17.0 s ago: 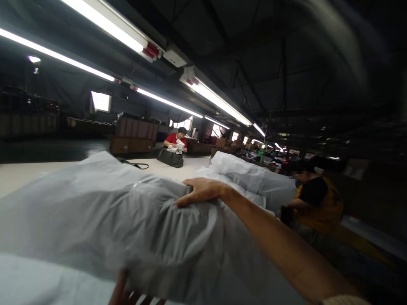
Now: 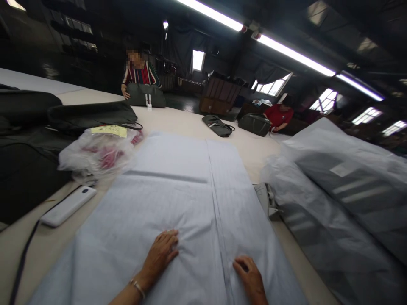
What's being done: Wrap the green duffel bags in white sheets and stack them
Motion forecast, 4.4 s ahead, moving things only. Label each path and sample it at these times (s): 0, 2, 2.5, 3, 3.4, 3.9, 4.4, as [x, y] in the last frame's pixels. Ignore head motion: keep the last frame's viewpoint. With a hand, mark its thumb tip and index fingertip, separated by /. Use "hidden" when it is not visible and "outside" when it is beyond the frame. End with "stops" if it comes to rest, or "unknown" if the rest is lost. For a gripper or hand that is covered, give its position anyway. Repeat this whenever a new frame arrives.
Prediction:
white wrapping sheet: [178, 216] [173, 213] [175, 185] [178, 172] [182, 162] stops
left hand: [176, 249]/[178, 243] [193, 244]/[194, 240] [216, 221]/[218, 199] unknown

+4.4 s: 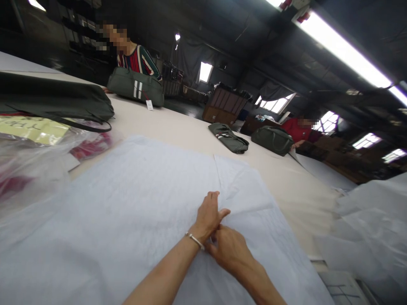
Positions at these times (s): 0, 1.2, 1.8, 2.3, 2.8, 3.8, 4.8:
white wrapping sheet: [175, 225] [179, 216] [177, 215] [180, 212] [178, 220] stops
left hand: [226, 211]/[219, 193] [210, 188]/[207, 179] [214, 191]/[215, 184] [215, 195]/[214, 185] [217, 218]/[215, 200] [211, 231]/[212, 215] [210, 231]/[206, 211]
right hand: [207, 238]/[209, 236] [221, 218]/[224, 205] [220, 212]/[228, 201] [218, 219]/[218, 204] [211, 243]/[212, 224] [208, 248]/[209, 231] outside

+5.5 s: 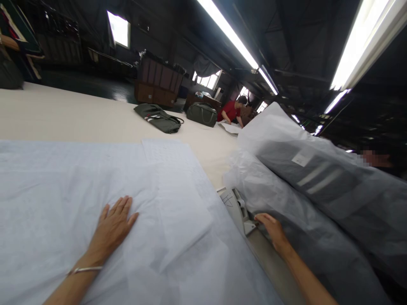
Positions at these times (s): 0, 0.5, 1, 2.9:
white wrapping sheet: [111, 220] [111, 220] [111, 220] [84, 236]
piece of clear tape: hidden [258, 229] [179, 200] [126, 179]
right hand: [257, 216]/[254, 218] [261, 227]/[264, 237] [183, 199]/[186, 204] [124, 185]/[129, 171]

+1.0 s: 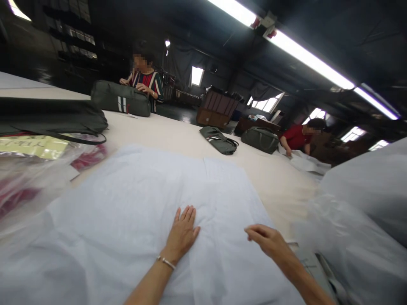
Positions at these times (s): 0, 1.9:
white wrapping sheet: [169, 225] [159, 224]
piece of clear tape: [245, 231] [193, 188]
right hand: [250, 232]/[252, 240] [191, 192]/[195, 181]

